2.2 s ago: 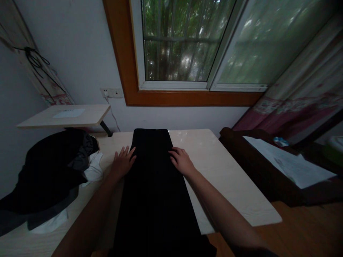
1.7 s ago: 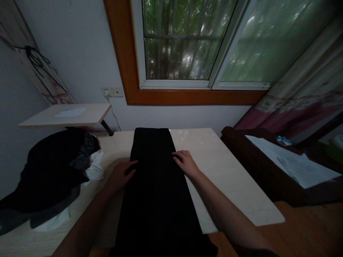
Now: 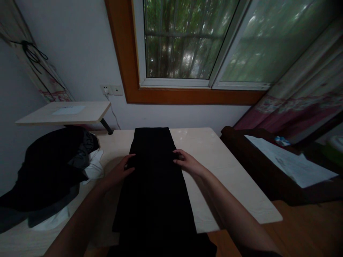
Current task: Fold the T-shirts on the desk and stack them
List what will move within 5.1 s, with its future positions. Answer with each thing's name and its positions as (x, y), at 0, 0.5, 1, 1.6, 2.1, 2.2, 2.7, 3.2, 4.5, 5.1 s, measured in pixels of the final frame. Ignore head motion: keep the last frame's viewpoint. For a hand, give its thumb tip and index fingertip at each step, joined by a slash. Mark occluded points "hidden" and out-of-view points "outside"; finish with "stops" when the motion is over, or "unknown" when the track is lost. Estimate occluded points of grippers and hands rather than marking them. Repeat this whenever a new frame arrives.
black T-shirt: (155, 180) (155, 182) (155, 180) (153, 174) (154, 175) (154, 175) (153, 173) (153, 166) stops
left hand: (134, 168)/(135, 155) (131, 177)/(137, 166) (134, 155)/(136, 151) (135, 143)/(136, 138) (133, 153)/(134, 147) (133, 157)/(137, 153) (133, 156)/(135, 150) (133, 152)/(134, 145) (125, 182)/(130, 176) (130, 193)/(135, 190)
right hand: (175, 161)/(173, 153) (179, 170)/(175, 170) (172, 150)/(171, 146) (168, 138)/(167, 135) (170, 150)/(168, 144) (171, 153)/(169, 148) (170, 155)/(169, 147) (170, 149)/(168, 142) (172, 196)/(168, 194) (183, 194)/(178, 194)

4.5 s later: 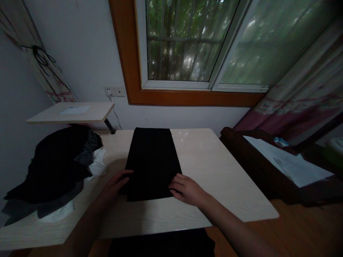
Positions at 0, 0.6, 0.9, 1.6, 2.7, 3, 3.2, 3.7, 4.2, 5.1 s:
black T-shirt: (154, 164) (155, 165) (155, 165) (156, 165) (156, 180) (157, 183) (156, 182) (156, 179) (156, 179) (156, 176)
left hand: (128, 178)/(132, 172) (132, 188)/(136, 186) (132, 189)/(137, 187) (132, 180)/(134, 167) (130, 196)/(138, 188) (126, 216)/(136, 207) (130, 194)/(135, 180) unknown
right hand: (172, 191)/(168, 190) (182, 191)/(178, 190) (189, 190)/(183, 188) (182, 171)/(179, 165) (185, 190)/(182, 188) (190, 205)/(185, 201) (183, 179)/(177, 173) (175, 157)/(173, 148) (180, 175)/(179, 174) (172, 148)/(170, 141)

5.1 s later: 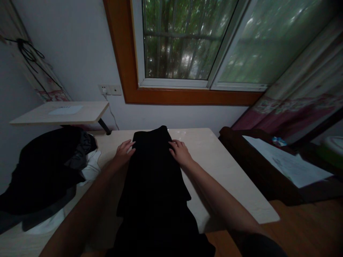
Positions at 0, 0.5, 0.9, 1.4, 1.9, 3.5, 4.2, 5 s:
left hand: (134, 148)/(135, 142) (147, 145)/(147, 138) (145, 144)/(144, 137) (139, 143)/(138, 136) (131, 157)/(132, 150) (136, 144)/(132, 134) (134, 158)/(134, 147) (132, 153)/(134, 148)
right hand: (170, 149)/(168, 142) (154, 141)/(155, 135) (162, 136)/(165, 132) (171, 141)/(171, 137) (176, 157)/(173, 149) (172, 140)/(169, 138) (174, 152)/(170, 151) (174, 151)/(171, 148)

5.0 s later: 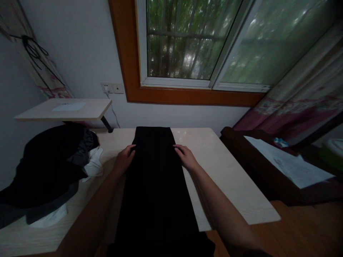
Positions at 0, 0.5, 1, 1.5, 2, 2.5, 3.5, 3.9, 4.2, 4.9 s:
black T-shirt: (155, 181) (155, 181) (155, 181) (154, 181) (153, 181) (154, 181) (154, 159) (154, 160) (155, 173) (155, 185)
left hand: (134, 151)/(135, 146) (133, 152)/(133, 145) (134, 155)/(134, 146) (133, 152)/(132, 144) (126, 172)/(134, 164) (127, 177)/(138, 175) unknown

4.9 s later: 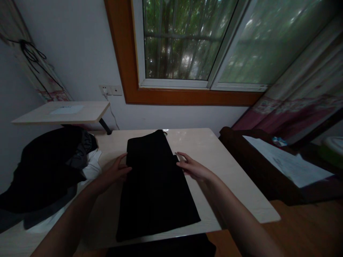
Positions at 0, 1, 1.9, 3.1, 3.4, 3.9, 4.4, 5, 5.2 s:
black T-shirt: (154, 187) (151, 169) (152, 187) (150, 179) stops
left hand: (132, 167)/(128, 155) (130, 141)/(122, 137) (131, 169)/(132, 152) (127, 145)/(121, 138) (129, 145)/(129, 138) (150, 161)/(152, 152) (144, 159)/(146, 150) (119, 160)/(120, 152) (124, 161)/(120, 152)
right hand: (177, 164)/(176, 154) (169, 139)/(172, 133) (172, 170)/(172, 161) (164, 139)/(168, 132) (166, 145)/(170, 134) (170, 145)/(164, 137) (156, 161)/(157, 152) (179, 156)/(177, 151) (176, 156)/(174, 153)

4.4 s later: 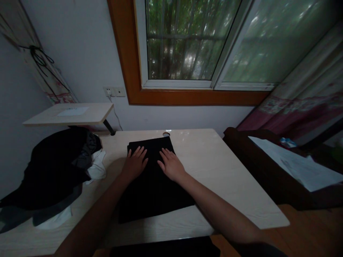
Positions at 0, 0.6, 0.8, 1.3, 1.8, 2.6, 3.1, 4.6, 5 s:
black T-shirt: (154, 180) (154, 180) (153, 180) (154, 180) (152, 162) (153, 156) (153, 154) (155, 157) (155, 157)
left hand: (147, 159)/(148, 151) (122, 161)/(122, 153) (127, 162)/(123, 153) (137, 169)/(131, 152) (134, 148)/(124, 134) (133, 162)/(126, 147) (136, 151)/(126, 140) (148, 152)/(147, 144) (139, 151)/(140, 145)
right hand: (158, 162)/(159, 152) (181, 157)/(179, 152) (178, 157)/(176, 153) (173, 166)/(172, 155) (176, 144)/(176, 138) (178, 155)/(178, 147) (172, 146)/(174, 138) (163, 152)/(163, 144) (170, 151)/(170, 142)

